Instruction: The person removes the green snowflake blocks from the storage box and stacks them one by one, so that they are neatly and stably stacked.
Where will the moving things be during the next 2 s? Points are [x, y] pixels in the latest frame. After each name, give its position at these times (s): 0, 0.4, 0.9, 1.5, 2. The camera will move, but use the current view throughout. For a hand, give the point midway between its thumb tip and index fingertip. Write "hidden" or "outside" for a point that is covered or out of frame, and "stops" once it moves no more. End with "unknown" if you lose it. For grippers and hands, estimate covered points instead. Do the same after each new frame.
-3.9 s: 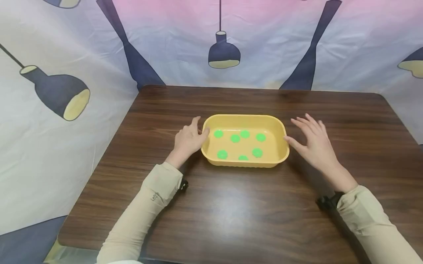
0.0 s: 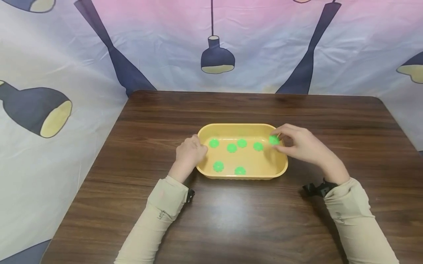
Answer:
green snowflake block: [274, 140] [290, 136] [297, 151] [293, 155] [292, 156]
right hand: [268, 143] [283, 138] [290, 151] [287, 156] [291, 138]

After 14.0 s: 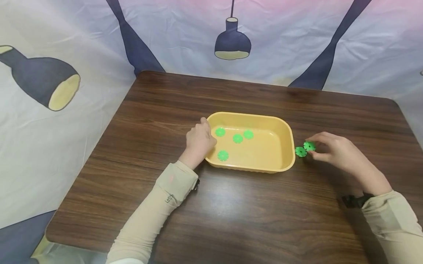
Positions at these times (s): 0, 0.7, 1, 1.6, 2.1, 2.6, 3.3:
green snowflake block: [309, 147] [301, 152] [301, 152] [300, 152] [299, 153] [299, 153] hidden
right hand: [304, 149] [298, 154] [297, 154] [294, 152] [299, 134] [260, 133] [241, 140]

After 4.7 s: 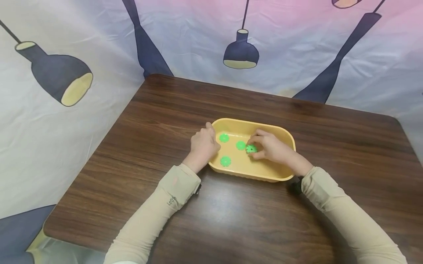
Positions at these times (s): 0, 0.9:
green snowflake block: [251, 149] [272, 146]
right hand: [244, 151] [266, 147]

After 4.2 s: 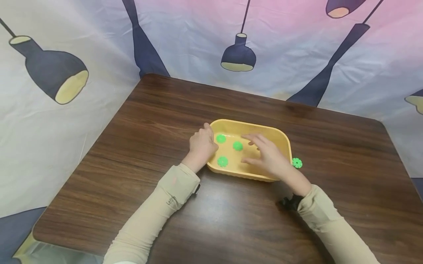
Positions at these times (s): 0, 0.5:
right hand: [237, 149] [219, 161]

